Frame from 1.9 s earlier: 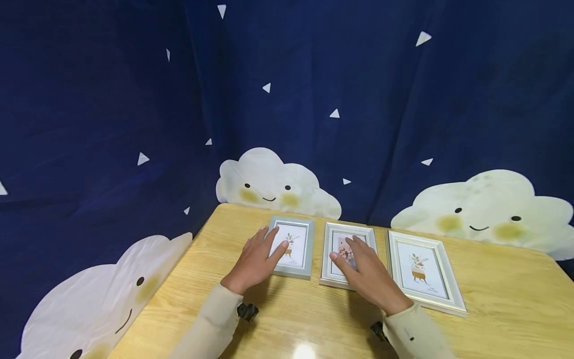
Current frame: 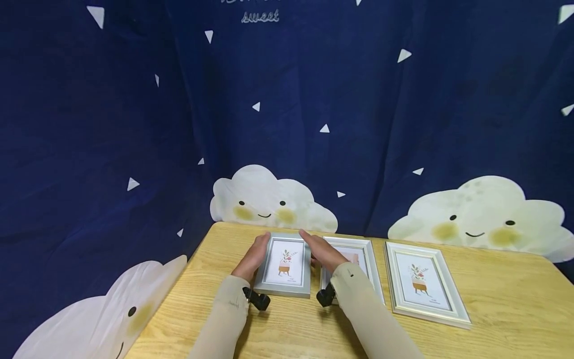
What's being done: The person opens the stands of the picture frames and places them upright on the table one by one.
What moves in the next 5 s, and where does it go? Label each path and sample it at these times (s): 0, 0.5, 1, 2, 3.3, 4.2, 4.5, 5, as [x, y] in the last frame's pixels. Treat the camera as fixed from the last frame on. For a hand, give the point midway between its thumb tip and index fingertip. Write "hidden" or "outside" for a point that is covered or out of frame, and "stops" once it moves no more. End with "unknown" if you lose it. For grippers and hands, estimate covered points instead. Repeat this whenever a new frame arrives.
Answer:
left hand: [269, 233] [270, 232] [268, 230] [266, 228] [258, 232] [257, 237] [256, 242] [257, 246]
right hand: [304, 233] [302, 232] [306, 230] [314, 228] [315, 236] [311, 248] [311, 254] [313, 260]

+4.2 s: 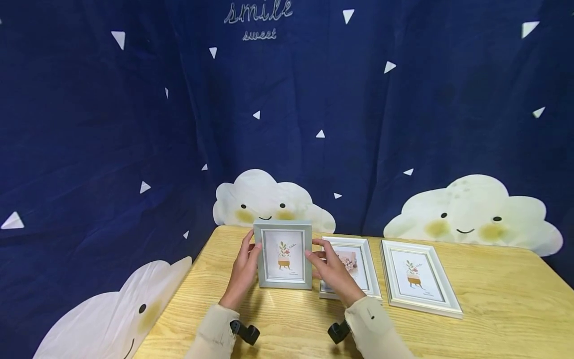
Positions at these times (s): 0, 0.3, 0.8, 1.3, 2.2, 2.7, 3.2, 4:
blue-gray picture frame: [284, 256] [284, 256] [284, 255] [283, 254] [284, 255] [282, 246] [279, 237] [283, 234]
right hand: [310, 244] [310, 251] [312, 257] [309, 257] [309, 256] [309, 242] [309, 233] [313, 228]

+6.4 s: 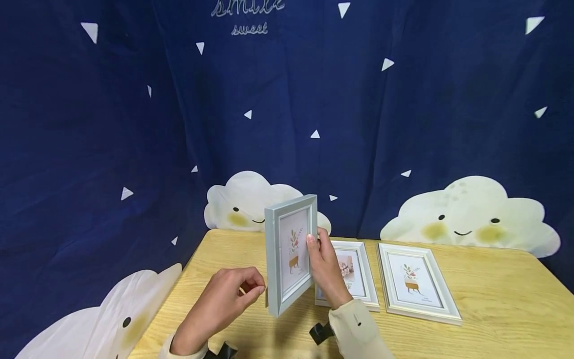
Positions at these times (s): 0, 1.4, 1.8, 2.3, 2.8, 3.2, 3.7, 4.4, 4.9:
blue-gray picture frame: [293, 253] [292, 256] [292, 256] [291, 256] [292, 256] [288, 258] [277, 264] [277, 270] [274, 279]
left hand: [266, 291] [256, 281] [252, 275] [250, 269] [248, 266] [251, 263] [250, 252] [251, 264] [249, 272]
right hand: [310, 233] [308, 233] [309, 233] [308, 233] [307, 233] [305, 234] [297, 241] [294, 246] [291, 254]

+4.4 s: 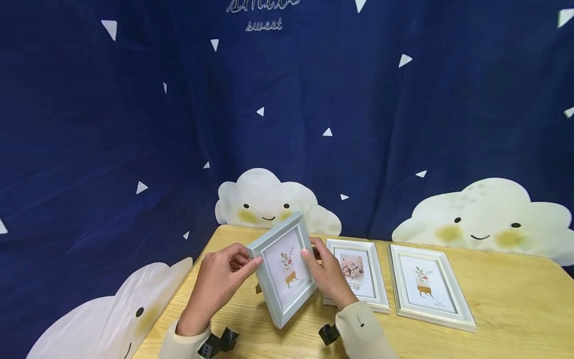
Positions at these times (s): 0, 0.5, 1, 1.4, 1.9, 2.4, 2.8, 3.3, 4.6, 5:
blue-gray picture frame: [286, 268] [283, 276] [282, 279] [282, 280] [282, 281] [282, 281] [282, 281] [281, 279] [281, 265] [281, 263]
left hand: [261, 261] [259, 269] [255, 273] [254, 278] [254, 275] [250, 264] [257, 265] [259, 260] [261, 240] [262, 240]
right hand: [304, 244] [300, 252] [298, 254] [298, 255] [299, 255] [303, 249] [303, 247] [303, 247] [311, 253] [310, 256]

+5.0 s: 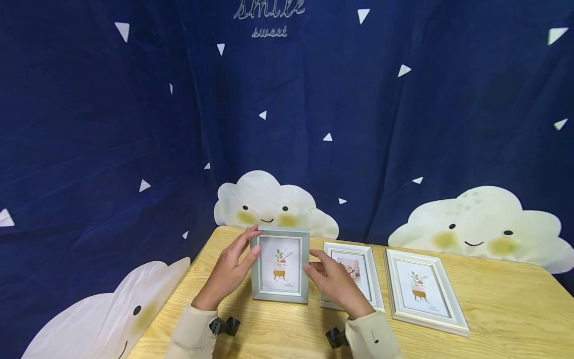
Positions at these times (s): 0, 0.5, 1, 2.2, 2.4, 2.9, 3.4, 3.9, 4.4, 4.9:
left hand: [262, 241] [265, 242] [263, 241] [332, 237] [341, 236] [347, 238] [342, 241] [337, 243] stops
right hand: [308, 257] [306, 259] [307, 259] [362, 257] [370, 256] [373, 253] stops

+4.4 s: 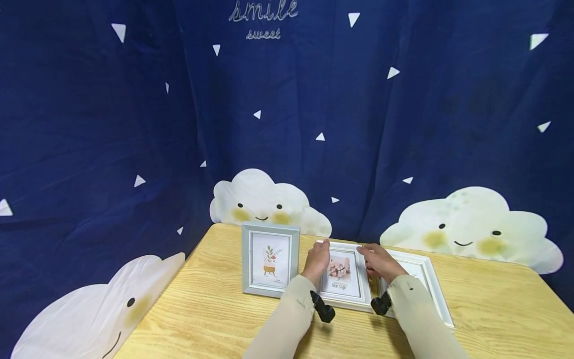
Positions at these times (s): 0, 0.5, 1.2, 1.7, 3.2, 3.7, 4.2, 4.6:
white picture frame with pink flower photo: [340, 274] [340, 274] [342, 270] [344, 265] stops
right hand: [362, 248] [363, 249] [367, 242] [373, 235] [382, 242] [383, 245] stops

